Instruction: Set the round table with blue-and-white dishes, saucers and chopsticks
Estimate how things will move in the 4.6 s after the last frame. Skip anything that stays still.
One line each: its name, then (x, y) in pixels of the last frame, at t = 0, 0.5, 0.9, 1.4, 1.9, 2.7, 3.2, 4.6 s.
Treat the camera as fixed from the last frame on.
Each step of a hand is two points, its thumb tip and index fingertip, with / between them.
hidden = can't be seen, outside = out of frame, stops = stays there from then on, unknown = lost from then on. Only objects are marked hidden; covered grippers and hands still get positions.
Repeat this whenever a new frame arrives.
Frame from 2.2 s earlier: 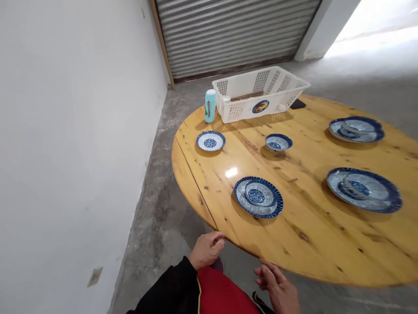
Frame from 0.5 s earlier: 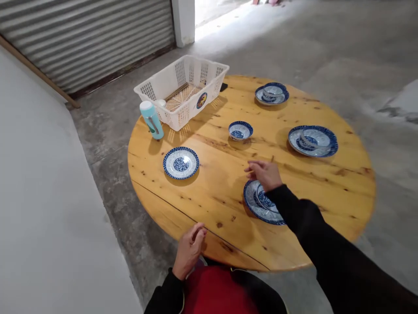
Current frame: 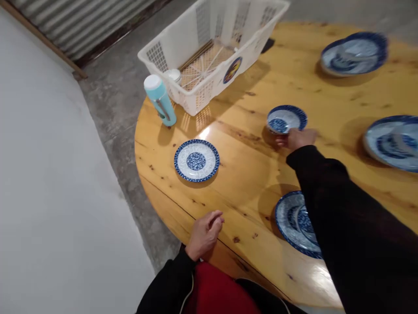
blue-and-white bowl: (287, 120) (242, 151) (206, 159) (203, 159) (202, 161) (201, 162) (199, 162) (193, 154)
left hand: (220, 219)/(225, 215) (199, 166)/(203, 164) (190, 155)/(190, 161) (189, 156)/(191, 159) (190, 156)/(193, 157) (188, 156)/(193, 156) (188, 155)/(193, 156) (189, 231)/(196, 229)
right hand: (288, 133)/(284, 131) (245, 163)/(244, 162) (210, 169)/(209, 169) (207, 171)/(210, 173) (208, 173)/(210, 175) (209, 173)/(211, 175) (209, 173)/(211, 175) (204, 242)/(208, 237)

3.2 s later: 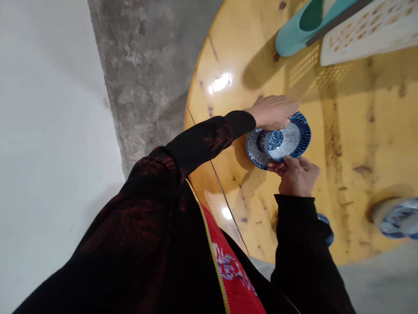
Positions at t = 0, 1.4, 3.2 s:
blue-and-white bowl: (287, 138) (303, 130) (303, 130)
left hand: (281, 119)/(280, 123) (223, 200)/(223, 197) (377, 307)/(365, 299)
right hand: (282, 157)/(285, 161) (242, 219)/(232, 208) (350, 304)/(325, 283)

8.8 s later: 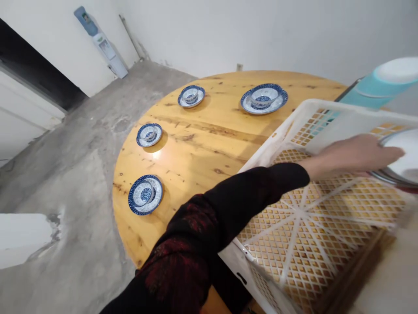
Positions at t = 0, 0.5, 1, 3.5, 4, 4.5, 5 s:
stack of white saucers: hidden (225, 133) (182, 153) (197, 140) stops
small white saucer: hidden hidden hidden (187, 150) (172, 230) (175, 241) (172, 241)

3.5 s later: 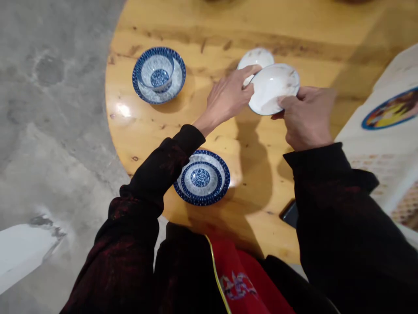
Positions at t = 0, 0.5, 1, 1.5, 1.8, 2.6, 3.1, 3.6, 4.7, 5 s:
small white saucer: (274, 89) (260, 210) (254, 215) (251, 216) (251, 222) (249, 219) (245, 213) (238, 209) stops
left hand: (250, 87)/(261, 74) (246, 211)/(247, 196) (225, 222)/(224, 216) (186, 187)/(178, 178) (186, 185)/(185, 178) (188, 186)/(186, 175) (210, 211)/(208, 211) (231, 213)/(229, 220) (229, 211)/(225, 219) (230, 213)/(225, 220)
right hand: (275, 102)/(274, 102) (261, 214)/(259, 209) (260, 224)/(257, 218) (259, 227)/(254, 222) (261, 235)/(254, 231) (258, 231)/(252, 229) (255, 225)/(249, 222) (248, 220)/(243, 213) (248, 218)/(245, 208) (250, 219)/(248, 207)

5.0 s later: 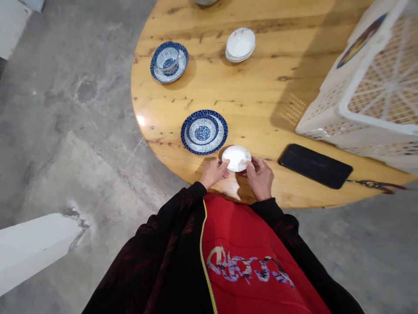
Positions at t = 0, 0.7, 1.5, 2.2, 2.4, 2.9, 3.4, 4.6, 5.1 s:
small white saucer: hidden hidden hidden hidden hidden hidden hidden (236, 47) (204, 72)
left hand: (229, 161)/(225, 168) (193, 191)/(192, 196) (150, 184)/(152, 185) (129, 159)/(133, 161) (124, 138)/(129, 140) (130, 116)/(133, 120) (129, 70)/(133, 77) (139, 50)/(142, 58) (139, 54)/(143, 61)
right hand: (247, 162)/(247, 158) (244, 188)/(239, 185) (181, 185)/(180, 182) (147, 165)/(145, 163) (144, 151)/(144, 152) (139, 123)/(141, 124) (143, 95)/(148, 100) (230, 64)/(229, 63) unknown

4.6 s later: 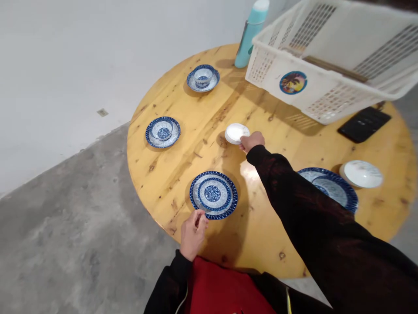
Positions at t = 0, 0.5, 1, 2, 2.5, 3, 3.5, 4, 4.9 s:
small white saucer: (237, 132) (248, 161) (261, 197) (259, 200) (258, 199) stops
left hand: (204, 215)/(207, 216) (212, 218)/(214, 218) (251, 227)/(253, 226) (255, 217)/(254, 217) (255, 215)/(254, 216) (237, 236)/(237, 236) (190, 229)/(189, 228) (132, 220)/(139, 218) (146, 174)/(151, 176)

